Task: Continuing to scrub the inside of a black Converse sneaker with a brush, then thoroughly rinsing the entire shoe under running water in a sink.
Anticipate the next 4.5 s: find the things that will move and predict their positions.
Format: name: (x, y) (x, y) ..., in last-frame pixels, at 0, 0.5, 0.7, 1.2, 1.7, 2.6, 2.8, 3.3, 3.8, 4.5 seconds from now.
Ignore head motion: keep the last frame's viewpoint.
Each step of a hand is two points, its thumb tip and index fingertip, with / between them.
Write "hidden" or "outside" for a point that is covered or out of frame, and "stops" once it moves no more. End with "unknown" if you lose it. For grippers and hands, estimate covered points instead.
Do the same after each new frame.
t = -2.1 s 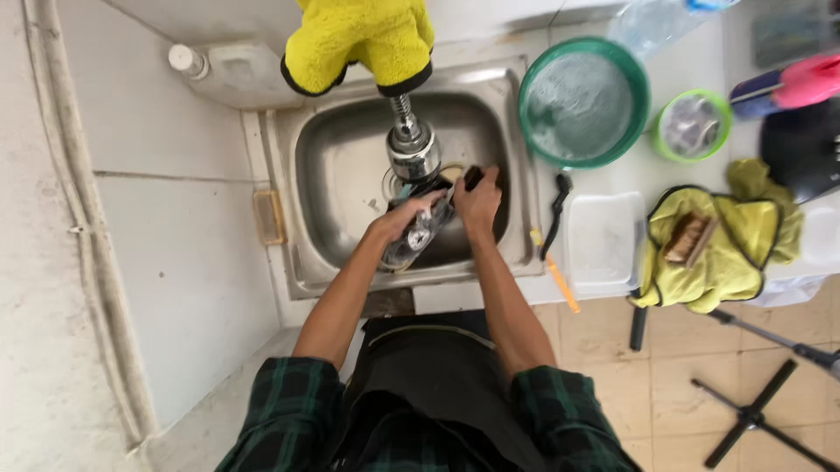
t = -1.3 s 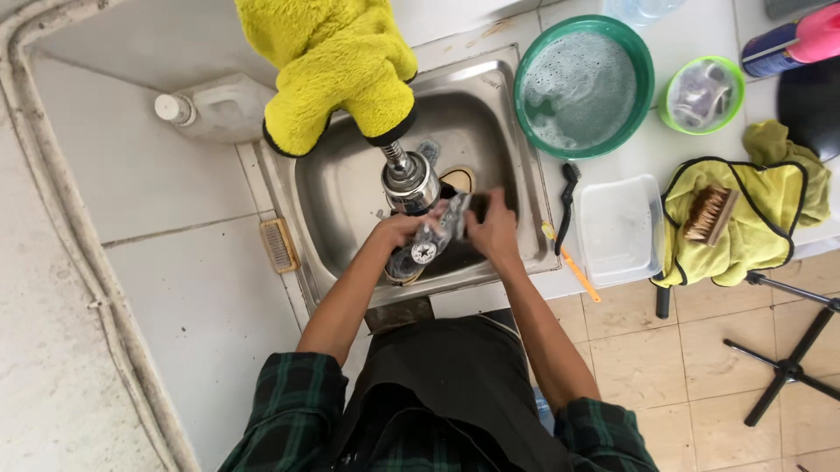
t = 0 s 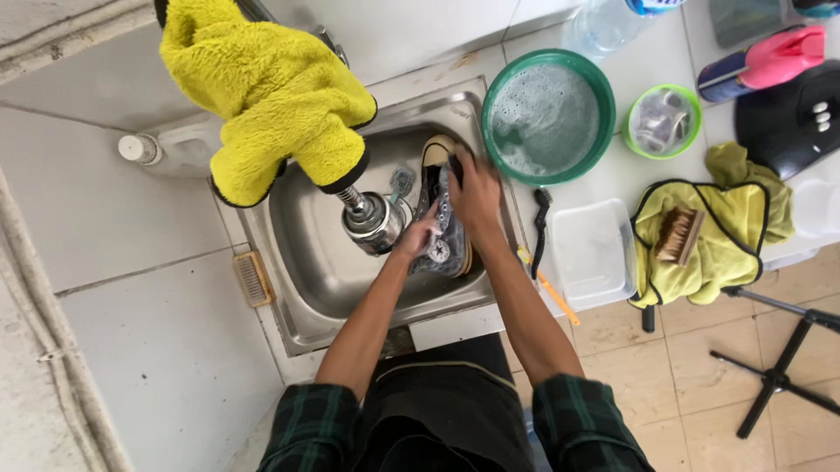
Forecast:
black Converse high-top sneaker: (441, 210) (441, 209) (437, 206) (441, 225) (436, 194) (426, 210) (423, 219) (426, 229) (418, 234) (413, 248)
small dark scrubbing brush: (455, 170) (440, 153) (450, 193) (433, 157) (440, 229) (428, 272) (431, 211) (446, 278) (435, 240) (450, 269)
left hand: (452, 220)/(453, 183) (435, 212)/(450, 223) (440, 221)/(438, 219) (411, 196)/(453, 193) (401, 209)/(431, 194) (405, 216)/(433, 214) (421, 222)/(449, 219) (400, 231)/(434, 227) (401, 234)/(433, 227) (417, 291)/(414, 280)
right hand: (448, 173)/(455, 143) (429, 160)/(431, 130) (445, 203)/(444, 183) (425, 163)/(428, 133) (426, 238)/(432, 222) (417, 282)/(424, 259) (418, 216)/(428, 193) (432, 292)/(436, 267) (419, 246)/(425, 227) (440, 283)/(439, 259)

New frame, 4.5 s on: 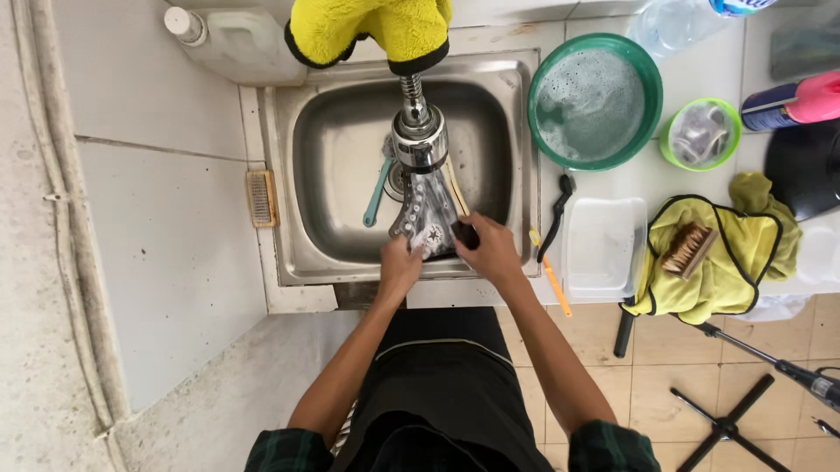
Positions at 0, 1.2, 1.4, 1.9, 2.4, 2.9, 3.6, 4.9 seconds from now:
black Converse high-top sneaker: (430, 210) (423, 203) (406, 199) (374, 209) (375, 206) (370, 217) (369, 231) (357, 225)
small dark scrubbing brush: (465, 235) (433, 247) (434, 244) (387, 253) (363, 239) (379, 238) (355, 203) (336, 206)
left hand: (425, 253)/(424, 242) (406, 254)/(411, 244) (403, 266)/(407, 254) (392, 276)/(388, 272) (375, 265)/(390, 255) (388, 265)/(393, 272) (381, 274)/(393, 271) (374, 272)/(387, 275)
right hand: (452, 246)/(456, 223) (421, 258)/(425, 236) (437, 263)/(431, 237) (383, 270)/(382, 241) (349, 262)/(365, 247) (361, 254)/(366, 226) (344, 212)/(334, 185) (323, 212)/(317, 192)

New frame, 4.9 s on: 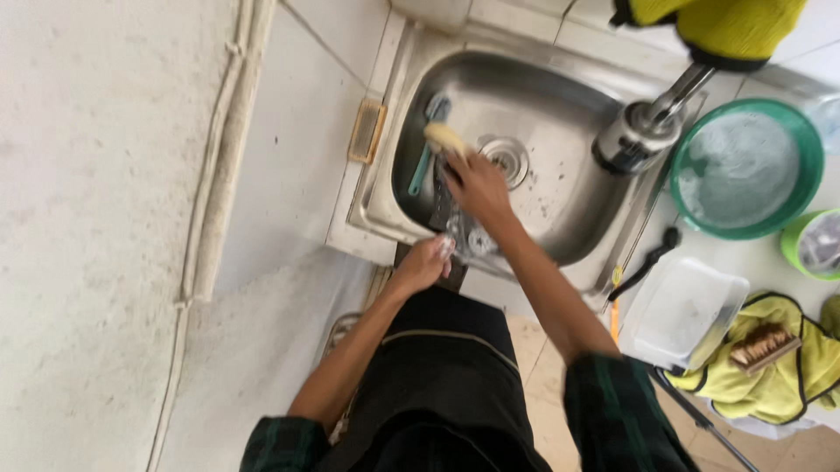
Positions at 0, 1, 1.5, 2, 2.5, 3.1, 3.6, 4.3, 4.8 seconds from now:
black Converse high-top sneaker: (454, 197) (476, 179) (511, 181) (536, 188) (562, 235) (572, 246) (556, 225) (510, 216) (526, 209)
small dark scrubbing brush: (451, 170) (498, 220) (561, 234) (571, 231) (609, 247) (701, 294) (689, 313) (532, 219) (472, 222)
left hand: (453, 248)/(462, 256) (469, 225)/(476, 222) (525, 234)/(526, 227) (540, 224)/(538, 220) (560, 223)/(567, 216) (571, 231)/(577, 224) (523, 229)/(503, 226) (512, 192)/(492, 206) (503, 175)/(505, 205)
right hand: (437, 171)/(440, 149) (479, 223)/(498, 206) (545, 236)/(573, 224) (558, 232)/(585, 217) (598, 242)/(622, 234) (685, 284)/(711, 289) (664, 312)/(699, 313) (505, 238)/(504, 216) (451, 240)/(451, 211)

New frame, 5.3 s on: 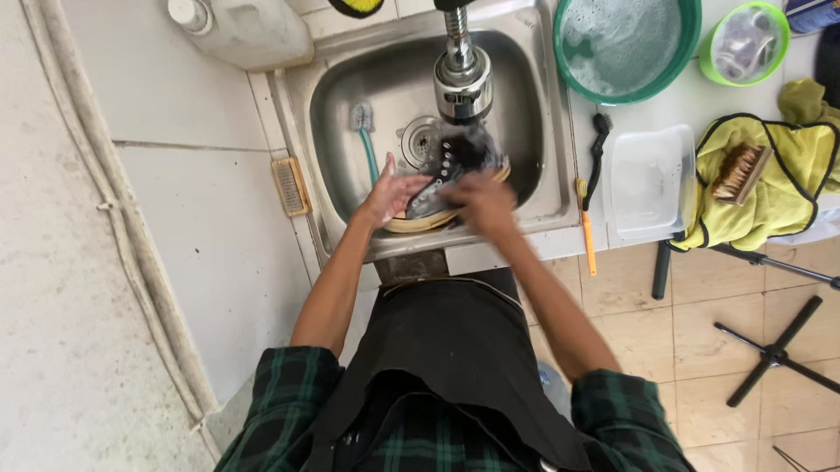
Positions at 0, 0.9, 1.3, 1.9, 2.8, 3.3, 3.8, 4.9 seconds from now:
black Converse high-top sneaker: (446, 184) (461, 175) (453, 175) (468, 173) (452, 163) (437, 150) (465, 144) (467, 158)
small dark scrubbing brush: (459, 197) (409, 212) (468, 191) (516, 133) (505, 130) (449, 148) (494, 130) (504, 96)
left hand: (388, 148)/(445, 179) (395, 139)/(455, 165) (438, 140)/(460, 159) (486, 130)/(495, 148) (458, 142)/(450, 143) (426, 105)/(423, 135) (473, 126)/(470, 129) (470, 143)/(482, 125)
right hand: (455, 214)/(439, 199) (416, 223)/(400, 201) (462, 203)/(451, 186) (508, 143)/(535, 122) (493, 125)/(510, 120) (436, 140)/(448, 124) (486, 123)/(509, 109) (489, 88)/(504, 69)

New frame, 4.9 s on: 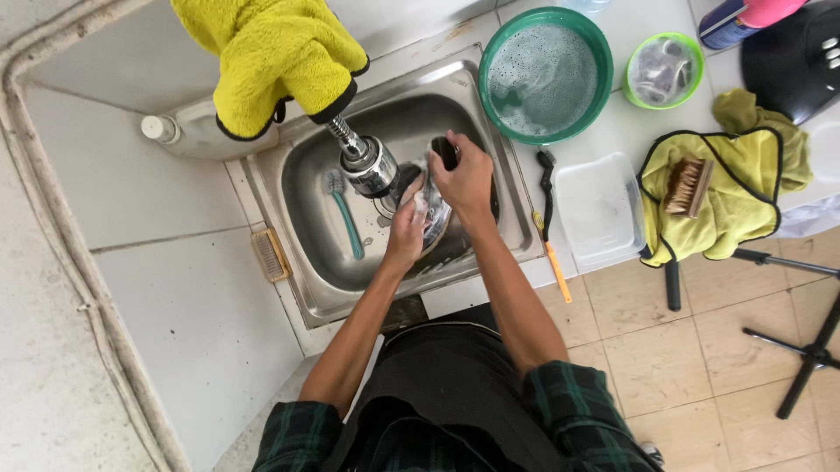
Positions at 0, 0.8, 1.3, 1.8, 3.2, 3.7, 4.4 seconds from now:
black Converse high-top sneaker: (425, 210) (402, 205) (391, 221) (386, 236) (425, 245) (418, 256) (408, 269)
small dark scrubbing brush: (444, 153) (412, 182) (385, 211) (391, 190) (429, 283) (416, 307) (405, 327)
left hand: (424, 197)/(435, 179) (396, 201)/(404, 180) (377, 219)/(388, 200) (378, 236)/(393, 212) (407, 225)/(446, 242) (383, 261)/(419, 252) (353, 304)/(401, 274)
right hand: (428, 149)/(440, 131) (395, 180)/(405, 169) (378, 224)/(389, 208) (373, 193)/(409, 202) (432, 300)/(415, 284) (421, 329)/(399, 311) (405, 356)/(381, 337)

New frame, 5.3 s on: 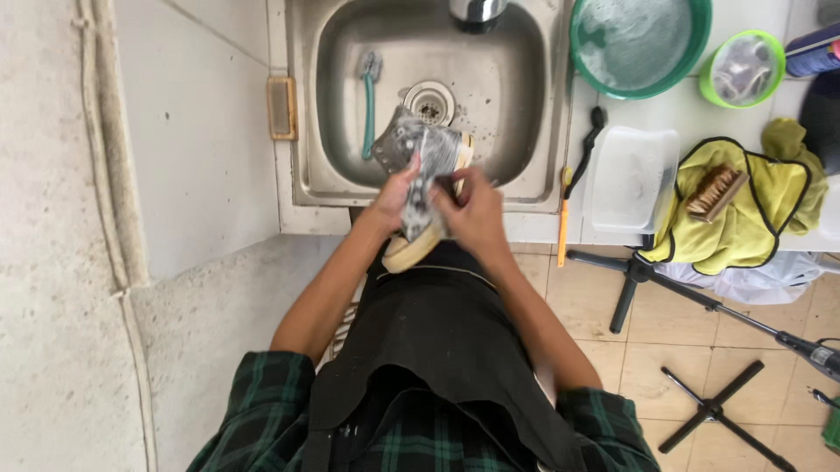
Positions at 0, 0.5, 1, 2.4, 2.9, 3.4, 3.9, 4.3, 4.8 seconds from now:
black Converse high-top sneaker: (423, 181) (437, 151) (464, 116) (507, 119) (501, 124) (503, 119) (513, 98) (498, 115) (488, 141)
small dark scrubbing brush: (448, 190) (485, 136) (492, 180) (588, 87) (588, 87) (594, 65) (519, 163) (534, 153) (576, 74)
left hand: (424, 149)/(454, 156) (429, 132)/(468, 135) (436, 131)/(486, 129) (474, 104)/(511, 96) (466, 105)/(519, 105) (461, 102)/(515, 97) (458, 104)/(512, 96) (448, 102)/(499, 93) (458, 123)/(513, 118)
right hand: (426, 202)/(449, 188) (474, 132)/(489, 128) (466, 185)/(481, 173) (568, 74)/(603, 65) (560, 87)/(592, 64) (572, 48)/(600, 42) (490, 149)/(509, 147) (513, 147)/(530, 135) (555, 62)/(582, 55)

